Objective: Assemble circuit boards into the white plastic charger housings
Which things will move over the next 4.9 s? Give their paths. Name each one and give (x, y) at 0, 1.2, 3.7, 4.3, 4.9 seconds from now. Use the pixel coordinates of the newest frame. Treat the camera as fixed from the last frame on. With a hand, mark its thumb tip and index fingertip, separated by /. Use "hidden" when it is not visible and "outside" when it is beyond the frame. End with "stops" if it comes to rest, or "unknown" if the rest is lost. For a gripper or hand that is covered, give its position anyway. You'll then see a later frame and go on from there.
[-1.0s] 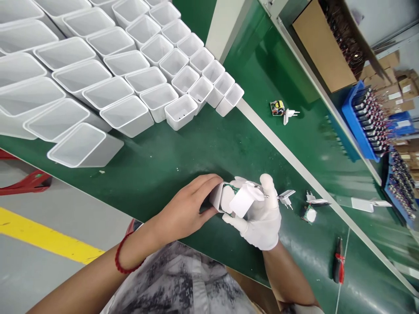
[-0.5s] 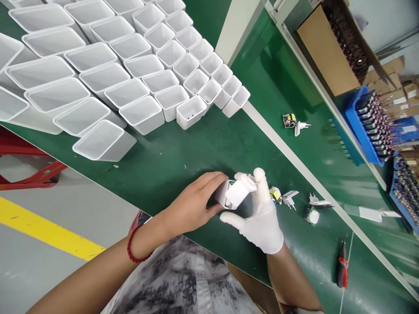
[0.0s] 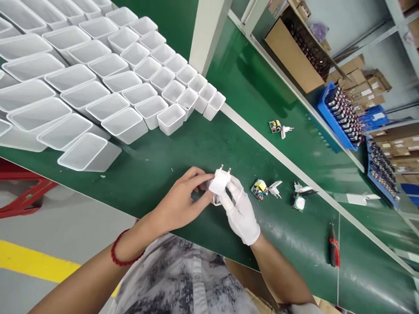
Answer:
white charger housing: (216, 190) (221, 195) hidden (339, 176) (339, 176)
circuit board with plug cap: (219, 184) (219, 185) hidden (349, 169) (349, 169)
white charger housing: (172, 119) (172, 119) (156, 123) (223, 194) (218, 191)
circuit board with plug cap: (276, 126) (276, 126) (340, 153) (259, 193) (256, 189)
left hand: (215, 193)/(219, 181) (217, 191)/(216, 195) (174, 129)/(171, 124) (221, 216)/(225, 186) (204, 199)/(213, 169)
right hand: (221, 192)/(217, 175) (222, 186)/(217, 168) (351, 154)/(362, 143) (270, 209)/(286, 153) (260, 207)/(286, 153)

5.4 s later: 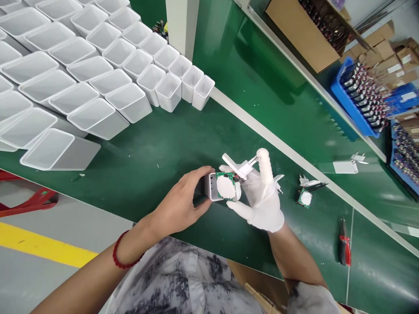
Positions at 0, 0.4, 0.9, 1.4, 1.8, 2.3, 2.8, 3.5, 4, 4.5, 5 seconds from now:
white charger housing: (213, 187) (214, 186) (214, 187) (215, 187) (214, 188) (214, 188) (215, 187) (212, 186) (216, 183) (206, 170) (215, 172)
circuit board with plug cap: (227, 186) (219, 186) (218, 186) (217, 185) (216, 185) (216, 184) (217, 183) (213, 175) (214, 172) (200, 162) (209, 165)
left hand: (208, 197)/(213, 170) (208, 196)/(213, 171) (207, 196)/(213, 171) (207, 196)/(213, 171) (206, 196)/(214, 173) (206, 195)/(214, 172) (205, 195)/(214, 174) (212, 195)/(217, 173) (187, 202)/(194, 179) (176, 196)/(183, 179) (176, 194)/(182, 179)
right hand: (228, 206)/(265, 148) (223, 203)/(256, 153) (222, 203)/(252, 154) (222, 203)/(250, 154) (223, 201)/(247, 156) (223, 200)/(245, 157) (224, 200)/(244, 154) (215, 206)/(214, 187) (225, 192)/(229, 178) (217, 177)/(213, 161) (224, 183)/(230, 166)

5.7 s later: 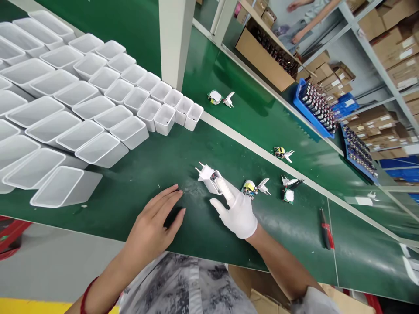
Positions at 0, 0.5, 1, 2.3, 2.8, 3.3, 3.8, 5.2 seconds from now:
white charger housing: (213, 182) (223, 173) (287, 141) hidden (330, 172) stops
circuit board with plug cap: (209, 176) (216, 171) (284, 134) hidden (333, 166) stops
white charger housing: (194, 116) (194, 116) (194, 116) (194, 116) (188, 110) (205, 190) (207, 201) (209, 203)
circuit board with plug cap: (280, 153) (280, 153) (280, 153) (322, 158) (261, 162) (251, 171) (221, 197) (215, 204)
circuit board with plug cap: (215, 98) (215, 98) (215, 98) (228, 161) (233, 174) stops
left hand: (182, 210)/(185, 196) (184, 211)/(189, 195) (214, 182)/(214, 168) (237, 170)/(236, 153) (201, 122)/(199, 117) (211, 198)/(210, 192) (210, 214)/(209, 189) (206, 211)/(210, 190)
right hand: (218, 196)/(224, 175) (227, 178)/(229, 158) (286, 143)/(288, 140) (341, 164)/(348, 147) (314, 178)/(317, 148) (282, 190)/(281, 152) (229, 221)/(255, 161) (215, 218)/(229, 171)

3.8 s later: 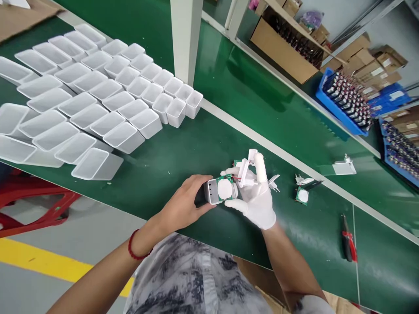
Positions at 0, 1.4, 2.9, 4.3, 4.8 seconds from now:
circuit board with plug cap: (227, 188) (221, 195) stops
right hand: (228, 207)/(259, 151) (217, 205)/(232, 160) (215, 207)/(226, 162) (224, 204)/(228, 163) (222, 206)/(233, 157)

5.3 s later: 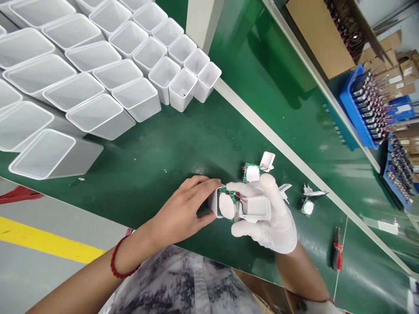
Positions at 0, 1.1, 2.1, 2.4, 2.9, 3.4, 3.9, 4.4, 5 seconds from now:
white charger housing: (219, 202) (218, 202) (218, 203) (221, 201) (228, 205) (234, 208) (243, 218) (237, 207) (241, 206)
circuit board with plug cap: (228, 204) (226, 202) (224, 202) (226, 201) (234, 206) (238, 208) (241, 217) (235, 200) (246, 199)
left hand: (213, 208)/(223, 186) (214, 209)/(224, 185) (212, 207)/(224, 184) (213, 207)/(223, 186) (225, 221)/(232, 188) (231, 209)/(236, 189) (235, 217)/(246, 195) (234, 199)/(232, 190) (241, 201)/(234, 180)
right hand: (234, 232)/(266, 175) (232, 230)/(264, 182) (225, 225)/(253, 183) (223, 237)/(252, 171) (228, 223)/(227, 181) (233, 222)/(225, 186) (249, 219)/(228, 187) (255, 210)/(231, 180) (250, 220)/(231, 195)

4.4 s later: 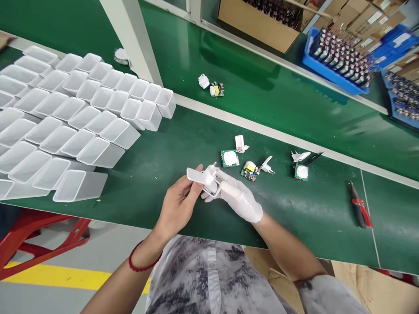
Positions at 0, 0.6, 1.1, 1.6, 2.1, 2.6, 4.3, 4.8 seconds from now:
white charger housing: (211, 186) (213, 184) (248, 172) (219, 182) (214, 199) (216, 192) (228, 186) (230, 182)
circuit board with plug cap: (208, 181) (215, 177) (250, 150) (236, 164) (221, 187) (254, 187) hidden (234, 179)
left hand: (203, 179)/(208, 176) (209, 179)/(207, 167) (212, 181)/(218, 174) (221, 195)/(215, 164) (215, 206)/(215, 176) (222, 209)/(222, 178) (233, 193)/(232, 167) (232, 191)/(228, 167)
right hand: (220, 182)/(205, 168) (216, 189)/(204, 179) (255, 161)/(239, 157) (219, 189)/(216, 163) (212, 190)/(210, 174) (273, 161)/(264, 157) unknown

